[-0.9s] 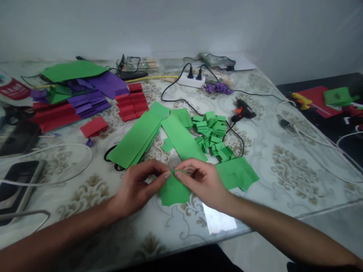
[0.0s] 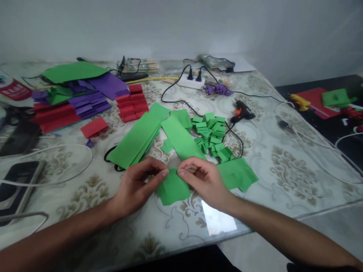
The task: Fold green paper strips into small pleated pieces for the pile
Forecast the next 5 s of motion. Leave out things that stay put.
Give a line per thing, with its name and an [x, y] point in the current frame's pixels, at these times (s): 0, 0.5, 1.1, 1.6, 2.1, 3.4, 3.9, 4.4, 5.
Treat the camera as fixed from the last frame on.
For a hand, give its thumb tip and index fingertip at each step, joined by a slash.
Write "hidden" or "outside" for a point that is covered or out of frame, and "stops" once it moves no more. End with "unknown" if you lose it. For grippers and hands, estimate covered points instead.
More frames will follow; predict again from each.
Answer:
small green paper sheet: [173, 187] [173, 193] [173, 193] [172, 193] [173, 195] [176, 185] [180, 184] stops
left hand: [166, 172]/[166, 174] [170, 174]/[170, 177] [170, 175]/[170, 178] [169, 174]/[169, 177] [169, 175]/[170, 180] [168, 171]/[168, 176] [169, 173]/[168, 177] [168, 177]/[169, 179] [166, 175]/[164, 182]
right hand: [175, 171]/[178, 172] [174, 176]/[176, 176] [172, 178]/[175, 178] [175, 177]/[176, 179] [175, 177]/[176, 178] [177, 170]/[179, 171] stops

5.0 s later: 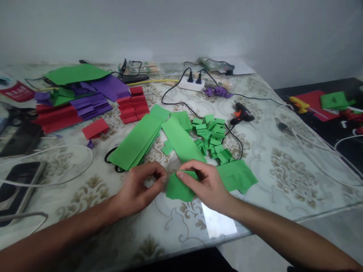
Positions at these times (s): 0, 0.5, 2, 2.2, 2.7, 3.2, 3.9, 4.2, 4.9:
small green paper sheet: [181, 187] [174, 193] [177, 187] [175, 193] [182, 181] [176, 170] [177, 168] [177, 168] [176, 172]
left hand: [166, 177]/[164, 183] [166, 177]/[167, 182] [164, 171]/[164, 177] [169, 175]/[168, 180] [169, 178]/[166, 185] [165, 166]/[162, 169] [166, 167]/[165, 160] [166, 167]/[165, 160] [166, 168]/[164, 167]
right hand: [177, 174]/[177, 175] [173, 177]/[174, 180] [179, 169]/[180, 171] [174, 175]/[176, 176] [176, 171]/[180, 172] [178, 165]/[179, 163] [180, 162]/[178, 155] [180, 161]/[179, 154] [179, 166]/[175, 160]

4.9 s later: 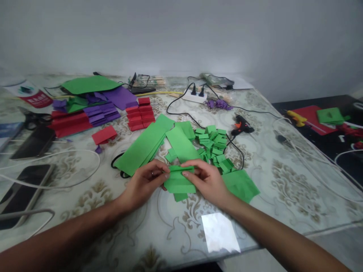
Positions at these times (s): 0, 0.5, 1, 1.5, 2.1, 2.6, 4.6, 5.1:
left hand: [171, 175]/[169, 174] [167, 177]/[172, 177] [167, 180]/[171, 175] [171, 179]/[169, 185] [173, 174]/[167, 184] [172, 174]/[165, 185] [173, 182]/[170, 189] [171, 176]/[166, 182]
right hand: [183, 173]/[179, 168] [180, 181]/[184, 164] [178, 180]/[177, 175] [178, 179]/[178, 176] [179, 178]/[181, 174] [183, 170]/[183, 178] unknown

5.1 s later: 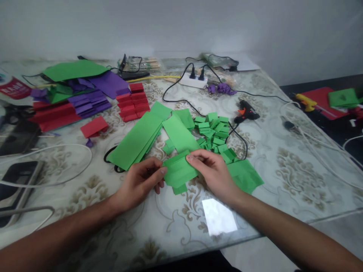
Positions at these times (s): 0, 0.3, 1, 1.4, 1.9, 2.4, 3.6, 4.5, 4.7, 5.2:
small green paper sheet: [180, 169] [180, 162] [176, 162] [175, 162] [176, 161] [176, 163] [177, 165] [174, 163] [171, 159] [175, 161]
left hand: [167, 169]/[162, 175] [164, 166]/[165, 164] [168, 180]/[164, 173] [170, 176]/[163, 177] [169, 172]/[158, 172] [170, 173]/[156, 165] [168, 172]/[160, 169] [169, 173]/[159, 168] [167, 170]/[156, 165] [169, 173]/[158, 168]
right hand: [184, 157]/[186, 161] [187, 163]/[186, 159] [175, 182]/[178, 170] [175, 175]/[180, 175] [178, 167]/[186, 159] [175, 172]/[185, 150] [171, 180]/[180, 156] [175, 174]/[184, 157] [181, 168]/[189, 152] [172, 170]/[175, 180]

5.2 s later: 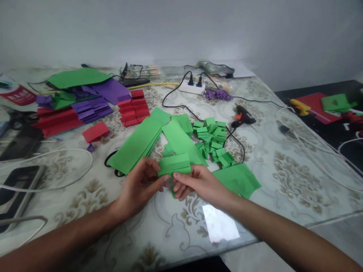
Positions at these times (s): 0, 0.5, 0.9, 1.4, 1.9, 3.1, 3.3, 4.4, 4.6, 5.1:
small green paper sheet: [174, 165] [177, 165] [177, 175] [178, 174] [178, 175] [177, 175] [178, 175] [177, 179] [178, 180] [174, 176]
left hand: [168, 176]/[158, 172] [168, 174]/[161, 173] [169, 179]/[165, 162] [168, 176]/[167, 166] [168, 176]/[164, 174] [166, 179]/[173, 179] [167, 180]/[174, 179] [169, 178]/[167, 184] [169, 179]/[169, 185] [165, 176]/[162, 181]
right hand: [172, 174]/[175, 183] [171, 178]/[173, 183] [174, 176]/[176, 165] [175, 175]/[175, 163] [176, 176]/[177, 167] [183, 173]/[177, 171] [180, 175]/[178, 172] [176, 176]/[178, 173] [173, 179]/[175, 174] [178, 170]/[182, 169]

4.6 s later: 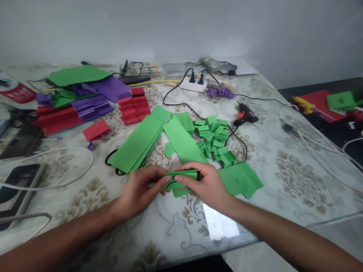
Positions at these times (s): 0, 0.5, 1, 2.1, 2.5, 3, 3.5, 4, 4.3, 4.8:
small green paper sheet: [179, 179] [175, 175] [174, 173] [176, 166] [174, 166] [175, 166] [176, 173] [175, 181] [176, 185] [174, 184]
left hand: [170, 178]/[169, 184] [166, 175]/[163, 180] [167, 173]/[163, 181] [168, 180]/[165, 171] [170, 178]/[165, 179] [168, 174]/[161, 174] [169, 178]/[163, 173] [170, 177]/[164, 172] [168, 177]/[164, 171] [169, 175]/[164, 186]
right hand: [174, 178]/[176, 173] [179, 169]/[183, 168] [181, 167]/[185, 171] [177, 181]/[180, 169] [176, 179]/[179, 175] [178, 171]/[194, 162] [174, 179]/[176, 167] [173, 178]/[177, 182] [170, 186]/[190, 190] [168, 185]/[189, 188]

